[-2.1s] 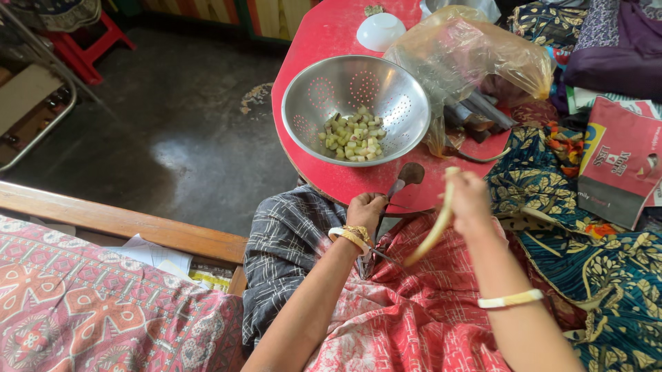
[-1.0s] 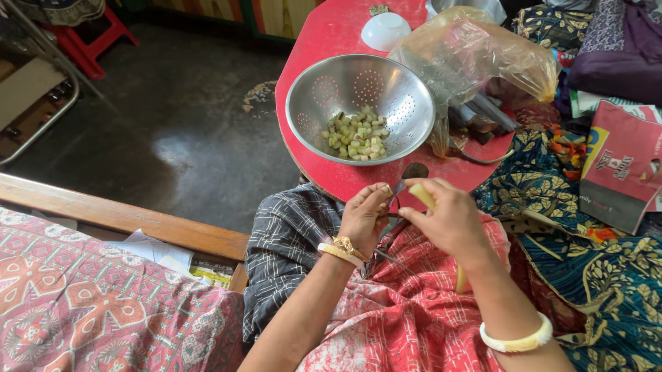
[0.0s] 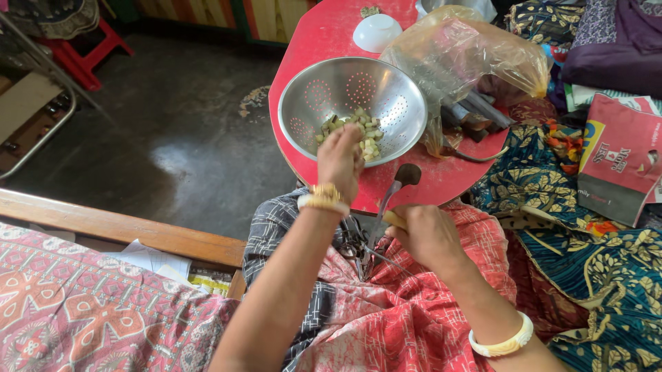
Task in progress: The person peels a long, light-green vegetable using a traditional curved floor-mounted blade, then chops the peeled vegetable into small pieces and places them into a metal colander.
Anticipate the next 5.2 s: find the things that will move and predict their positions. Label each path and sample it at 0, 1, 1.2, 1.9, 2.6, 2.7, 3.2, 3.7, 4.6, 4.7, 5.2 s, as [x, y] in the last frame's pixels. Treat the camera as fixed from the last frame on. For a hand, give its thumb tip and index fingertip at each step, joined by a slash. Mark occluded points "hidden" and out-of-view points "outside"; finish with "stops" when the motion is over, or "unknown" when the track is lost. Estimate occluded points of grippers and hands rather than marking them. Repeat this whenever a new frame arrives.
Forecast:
long light-green vegetable stalk: [395, 220] [403, 207] [405, 207] [432, 248] [422, 245] [421, 246] [407, 247] [465, 227] [462, 233] [459, 235] [436, 254]
left hand: [358, 127]/[356, 135] [385, 189]/[384, 181] [384, 203]/[384, 194] [381, 199]/[381, 196] [383, 199]/[382, 196] [384, 199]/[383, 198] [387, 199]/[382, 198] [388, 200]/[380, 198] [384, 256]/[382, 250] [383, 259]/[371, 256] [378, 209]/[376, 197]
right hand: [386, 230]/[398, 221] [407, 216]/[408, 205] [400, 209]/[405, 203] [403, 208]/[396, 206] [401, 203]/[399, 216] [400, 203]/[398, 213] [399, 202]/[397, 210] [481, 182]/[482, 182] [440, 190]/[429, 192] [435, 193]/[423, 195] [401, 215]/[396, 216]

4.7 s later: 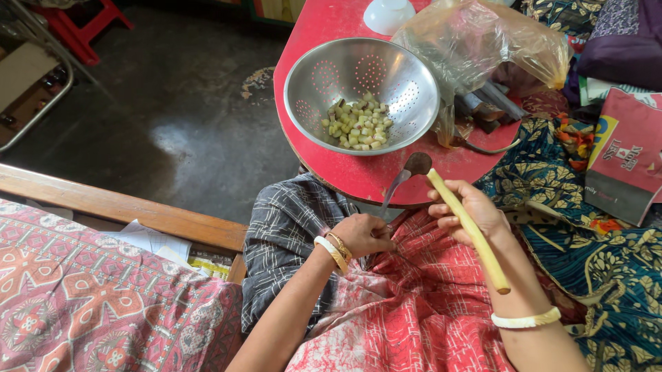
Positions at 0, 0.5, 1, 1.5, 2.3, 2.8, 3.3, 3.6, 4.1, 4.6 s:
long light-green vegetable stalk: [470, 226] [444, 245] [406, 201] [406, 197] [409, 190] [402, 200] [407, 196] [408, 192] [407, 202] [413, 193]
left hand: [391, 248]/[378, 245] [388, 197]/[386, 185] [389, 197]/[389, 192] [391, 193]/[389, 191] [396, 185]/[398, 180] [385, 195]/[381, 192] [390, 184]/[392, 186] [395, 188]/[394, 184] [383, 192]/[387, 193] [398, 184]/[397, 180]
right hand: [446, 183]/[434, 184] [410, 204]/[404, 204] [403, 202]/[404, 195] [404, 197]/[406, 192] [408, 188]/[415, 188] [400, 200]/[404, 197] [406, 197]/[406, 191] [406, 193]/[414, 196] [405, 205]/[406, 199] [410, 196]/[415, 190]

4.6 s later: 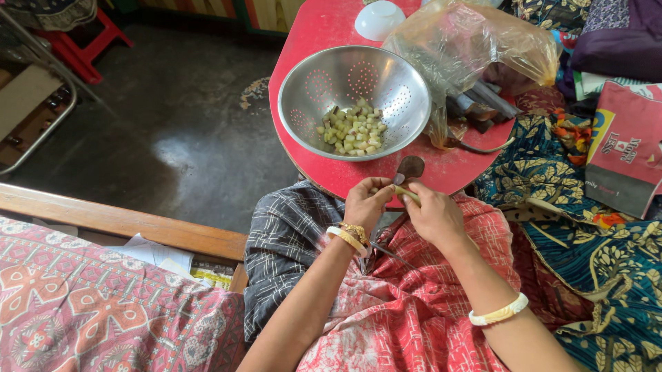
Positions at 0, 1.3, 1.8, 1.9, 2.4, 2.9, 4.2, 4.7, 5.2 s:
long light-green vegetable stalk: [408, 194] [454, 235] [461, 234] [463, 232] [461, 233] [459, 231] [463, 229] [465, 233] [458, 233]

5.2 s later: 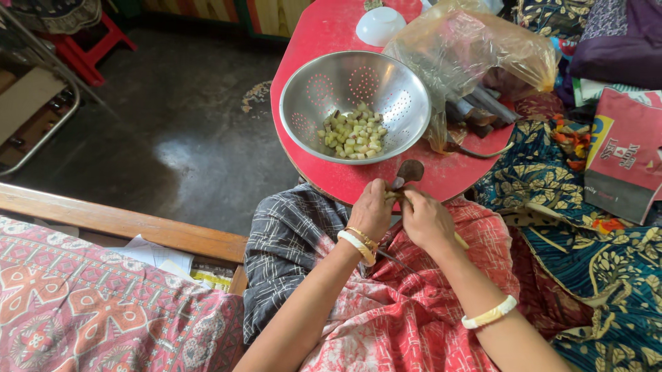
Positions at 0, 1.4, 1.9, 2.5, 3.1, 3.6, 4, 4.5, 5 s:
long light-green vegetable stalk: [458, 240] [455, 235] [454, 239] [396, 196] [396, 197] [400, 196] [409, 204] [402, 204] [398, 206]
left hand: [393, 198]/[385, 188] [393, 194]/[385, 187] [393, 200]/[385, 189] [394, 196]/[385, 187] [391, 199]/[384, 189] [390, 194]/[385, 188] [386, 161]/[378, 161] [392, 106]/[366, 95] [388, 161]/[384, 146]
right hand: [404, 198]/[405, 193] [403, 197]/[405, 196] [405, 202]/[403, 196] [405, 199]/[405, 199] [402, 201]/[403, 197] [401, 196]/[402, 194] [408, 200]/[409, 196] [406, 209]/[403, 198] [401, 212]/[400, 198]

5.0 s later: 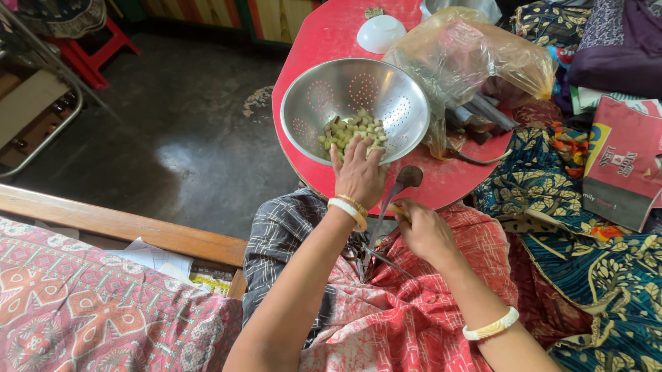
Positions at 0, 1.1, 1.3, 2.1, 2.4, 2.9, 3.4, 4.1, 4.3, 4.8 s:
left hand: [387, 165]/[383, 150] [390, 206]/[389, 199] [389, 205]/[385, 199] [388, 202]/[385, 196] [388, 201]/[381, 193] [388, 203]/[384, 193] [391, 203]/[384, 196] [392, 202]/[389, 196] [391, 198]/[384, 192] [388, 204]/[387, 197]

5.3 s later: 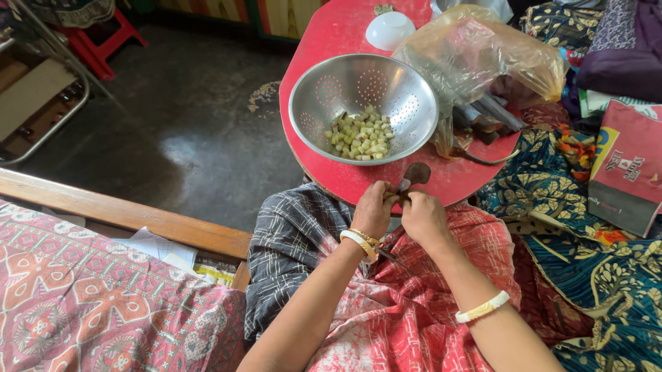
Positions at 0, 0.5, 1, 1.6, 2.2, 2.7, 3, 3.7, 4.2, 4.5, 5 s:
left hand: [394, 198]/[389, 190] [396, 199]/[393, 192] [397, 196]/[393, 193] [387, 198]/[384, 200] [395, 192]/[396, 190] [392, 195]/[387, 195] [384, 198]/[384, 197] [396, 190]/[398, 187] [386, 201]/[383, 202] [389, 192]/[390, 190] [395, 194]/[396, 188]

